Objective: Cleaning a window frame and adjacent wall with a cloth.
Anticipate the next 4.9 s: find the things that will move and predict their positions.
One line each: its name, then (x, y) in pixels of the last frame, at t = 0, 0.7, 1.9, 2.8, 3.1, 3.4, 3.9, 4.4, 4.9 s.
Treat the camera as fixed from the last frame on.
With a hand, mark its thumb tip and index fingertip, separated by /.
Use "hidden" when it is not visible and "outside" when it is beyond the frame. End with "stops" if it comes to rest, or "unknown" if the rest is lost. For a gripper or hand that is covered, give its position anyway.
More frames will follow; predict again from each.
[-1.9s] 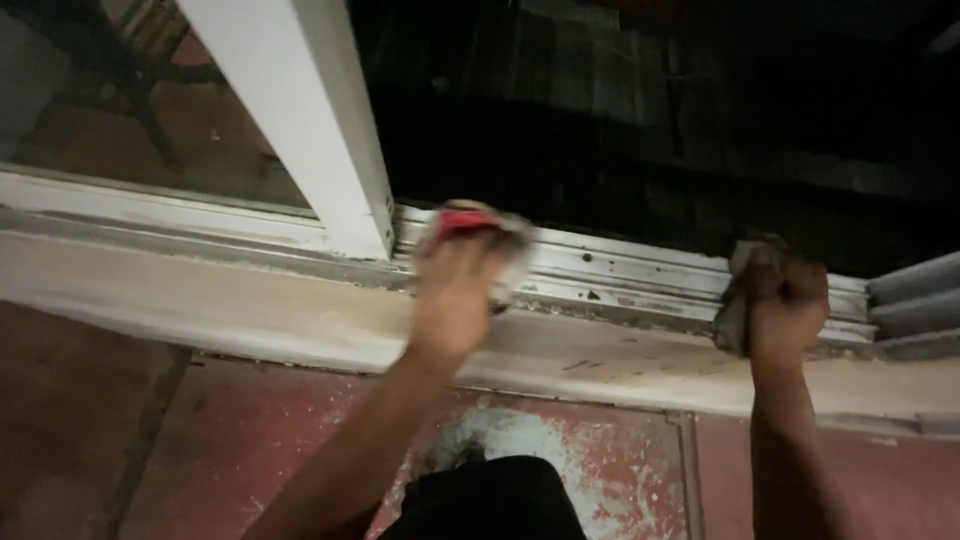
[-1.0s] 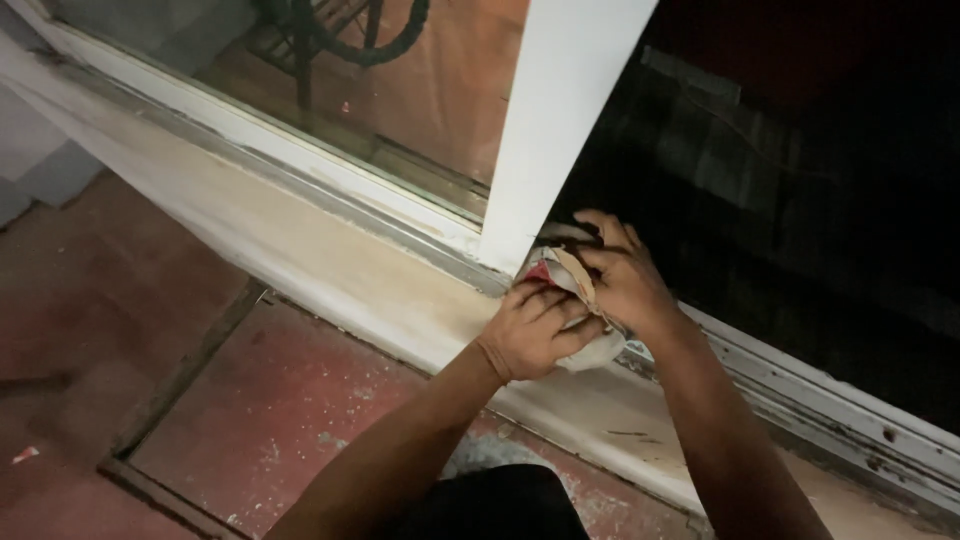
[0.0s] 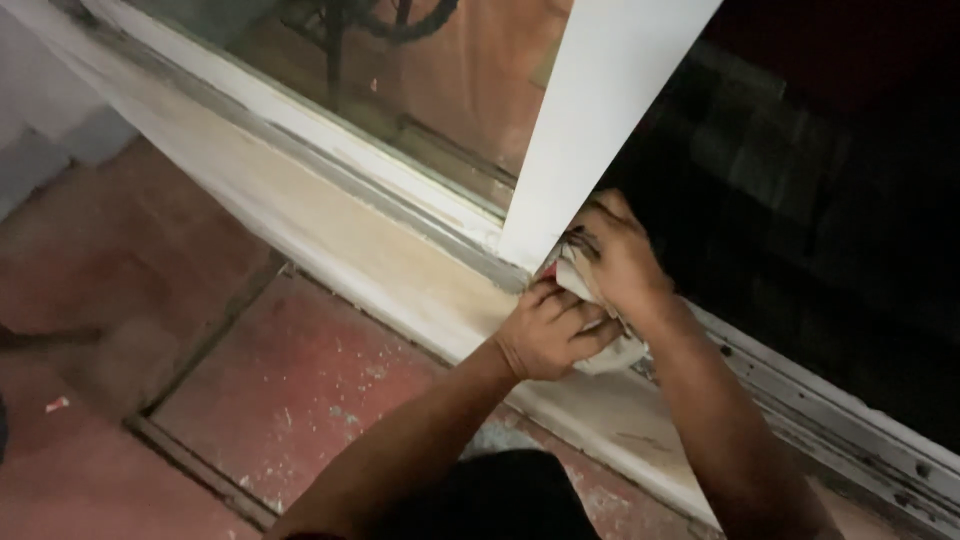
dirty grey rag: (582, 237) (595, 254) (581, 242) (587, 253) (576, 247) (607, 279) (638, 296) (712, 347) (795, 399)
left hand: (591, 342)/(618, 331) (595, 346)/(624, 339) (590, 346)/(622, 333) (594, 345)/(622, 334) (592, 346)/(620, 332) (589, 344)/(619, 336) (583, 343)/(618, 334) (586, 344)/(621, 327) (587, 352)/(623, 309)
right hand: (576, 242)/(570, 223) (615, 276)/(594, 259) (601, 257)/(570, 235) (600, 266)/(587, 253) (593, 250)/(574, 236) (624, 286)/(614, 271) (642, 299)/(640, 284) (705, 331)/(700, 312) (804, 377)/(801, 369)

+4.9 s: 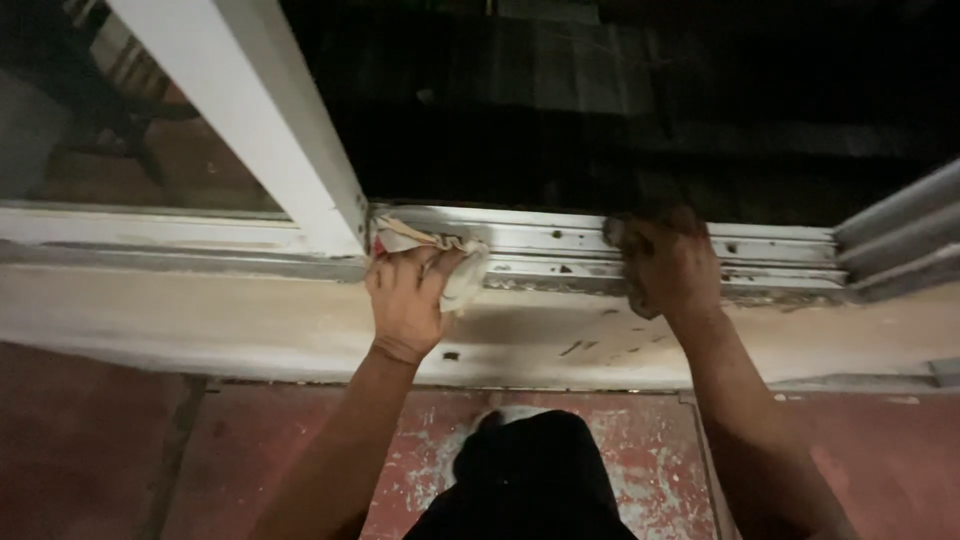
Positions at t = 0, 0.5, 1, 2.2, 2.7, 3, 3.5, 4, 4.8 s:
red, white and blue cloth: (429, 258) (478, 233) (569, 247) (516, 255) (532, 252) (611, 253) (586, 261) (625, 258) (667, 250)
dirty grey rag: (636, 261) (649, 263) (708, 276) (713, 288) (697, 282) (694, 280) (698, 275) (729, 274) (770, 263)
left hand: (460, 306)/(459, 254) (497, 260)/(497, 223) (580, 280)/(595, 234) (544, 275)/(529, 239) (547, 285)/(556, 239) (610, 276)/(631, 252) (577, 300)/(619, 257) (623, 317)/(654, 264) (672, 276)/(677, 255)
right hand: (633, 240)/(630, 236) (642, 249)/(649, 232) (709, 264)/(709, 252) (713, 267)/(715, 253) (705, 262)/(709, 245) (691, 267)/(703, 241) (688, 276)/(685, 259) (731, 275)/(741, 253) (763, 263)/(773, 253)

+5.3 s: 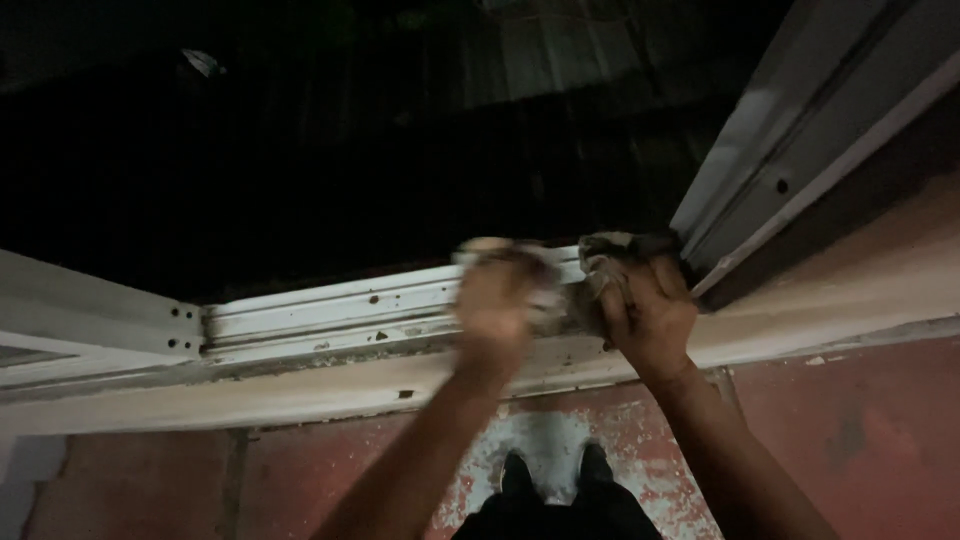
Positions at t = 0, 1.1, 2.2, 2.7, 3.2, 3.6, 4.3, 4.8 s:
red, white and blue cloth: (507, 279) (407, 341) (687, 285) outside outside outside outside outside
dirty grey rag: (612, 276) (528, 308) (783, 299) outside outside outside outside outside
left hand: (525, 294)/(524, 280) (425, 372)/(431, 340) (700, 326)/(690, 258) outside outside outside outside outside
right hand: (609, 281)/(613, 264) (538, 319)/(513, 298) (799, 348)/(821, 307) outside outside outside outside outside

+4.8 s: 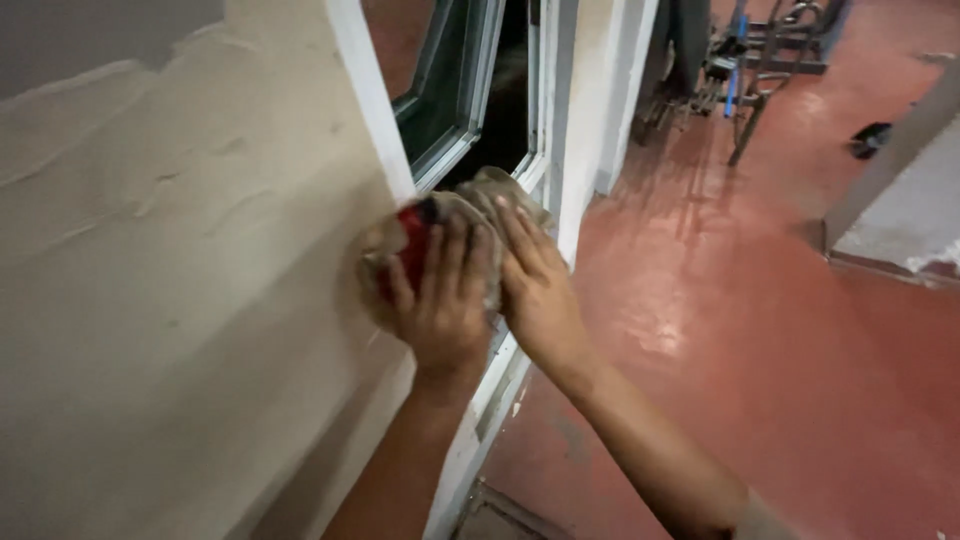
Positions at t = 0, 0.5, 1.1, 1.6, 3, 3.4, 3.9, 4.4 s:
red, white and blue cloth: (427, 258) (439, 307) (399, 363) (315, 470) outside outside outside outside
dirty grey rag: (504, 210) (507, 269) (423, 315) (365, 387) (359, 422) (367, 436) (360, 443) (331, 477)
left hand: (474, 261)/(476, 224) (484, 316)/(480, 275) (416, 364)/(406, 321) (361, 448)/(340, 417) (325, 531)/(287, 502) outside/(300, 500) (335, 526)/(299, 492) outside/(290, 512)
right hand: (515, 268)/(485, 218) (509, 315)/(489, 268) (444, 350)/(420, 314) (367, 410)/(341, 394) (356, 445)/(334, 436) (363, 448)/(356, 440) (368, 457)/(362, 452) (327, 502)/(312, 487)

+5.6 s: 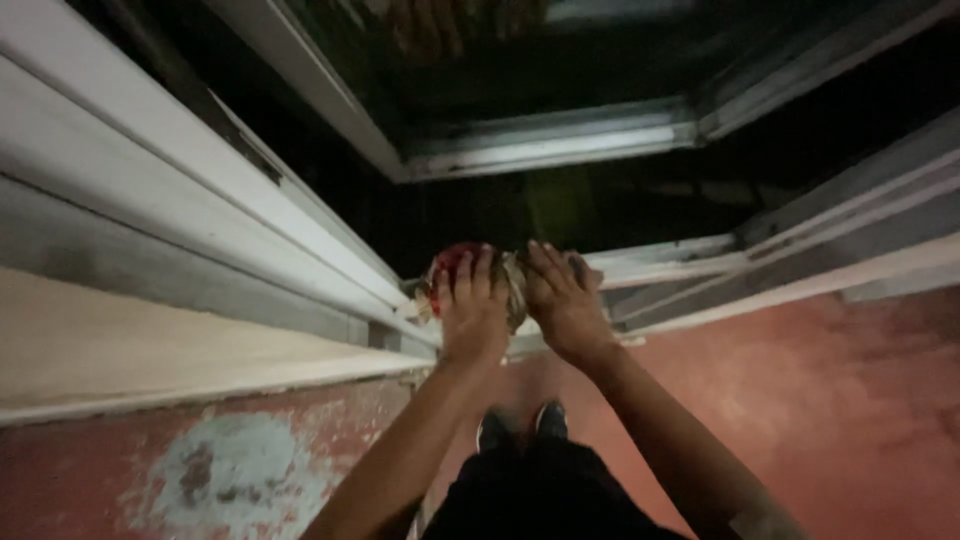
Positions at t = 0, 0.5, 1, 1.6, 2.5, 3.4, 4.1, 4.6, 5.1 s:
red, white and blue cloth: (468, 285) (486, 285) (530, 280) (558, 269) (762, 254) (669, 247) (650, 255) (610, 261) (614, 271)
dirty grey rag: (558, 279) (570, 280) (628, 281) (772, 271) (872, 250) (792, 236) (744, 243) (753, 257) (813, 266)
left hand: (503, 318)/(498, 265) (514, 314)/(527, 256) (567, 314)/(582, 258) (579, 313)/(597, 244) (776, 285)/(791, 232) (722, 268)/(717, 218) (691, 292)/(692, 236) (652, 293)/(652, 233) (665, 298)/(665, 237)
right hand: (542, 298)/(526, 268) (545, 299)/(545, 257) (619, 292)/(612, 258) (744, 272)/(753, 233) (856, 269)/(857, 239) (779, 241)/(778, 235) (738, 265)/(740, 250) (745, 264)/(743, 240) (797, 264)/(791, 228)

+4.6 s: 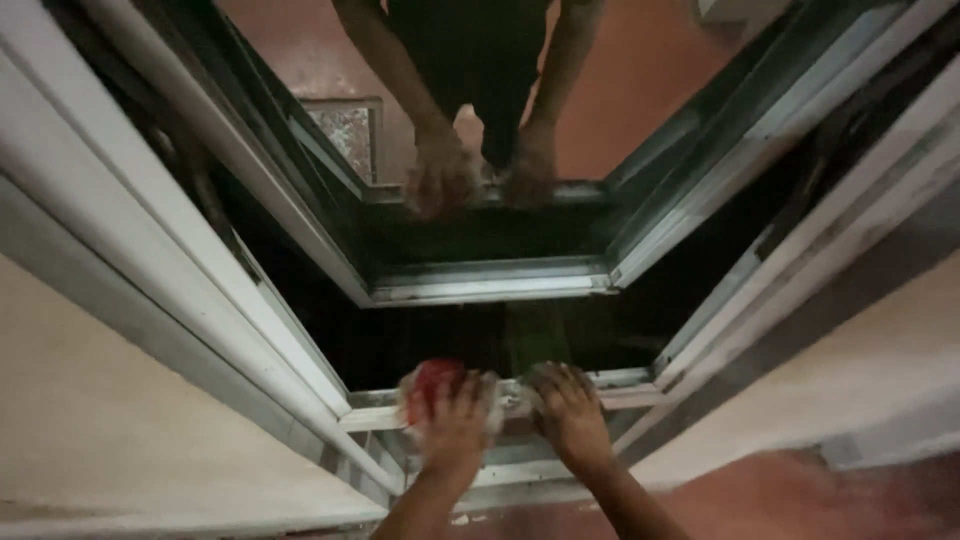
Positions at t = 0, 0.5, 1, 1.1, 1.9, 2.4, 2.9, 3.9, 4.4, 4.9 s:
red, white and blue cloth: (449, 397) (449, 406) (450, 399) (432, 401) (480, 409) (380, 391) (388, 375) (410, 406) (422, 399) (471, 407)
dirty grey rag: (552, 396) (599, 405) (596, 404) (596, 406) (581, 417) (549, 390) (462, 384) (493, 397) (544, 424) (555, 442)
left hand: (488, 429)/(483, 375) (494, 433)/(493, 378) (477, 429)/(491, 379) (451, 407)/(459, 373) (507, 424)/(507, 408) (409, 397)/(401, 378) (421, 403)/(418, 373) (442, 439)/(451, 389) (444, 427)/(459, 383) (494, 431)/(504, 392)
right hand: (545, 402)/(544, 382) (589, 404)/(576, 372) (585, 404)/(582, 380) (585, 411)/(579, 375) (566, 416)/(556, 387) (539, 384)/(540, 388) (449, 406)/(445, 391) (484, 415)/(486, 389) (533, 427)/(537, 399) (542, 445)/(542, 411)

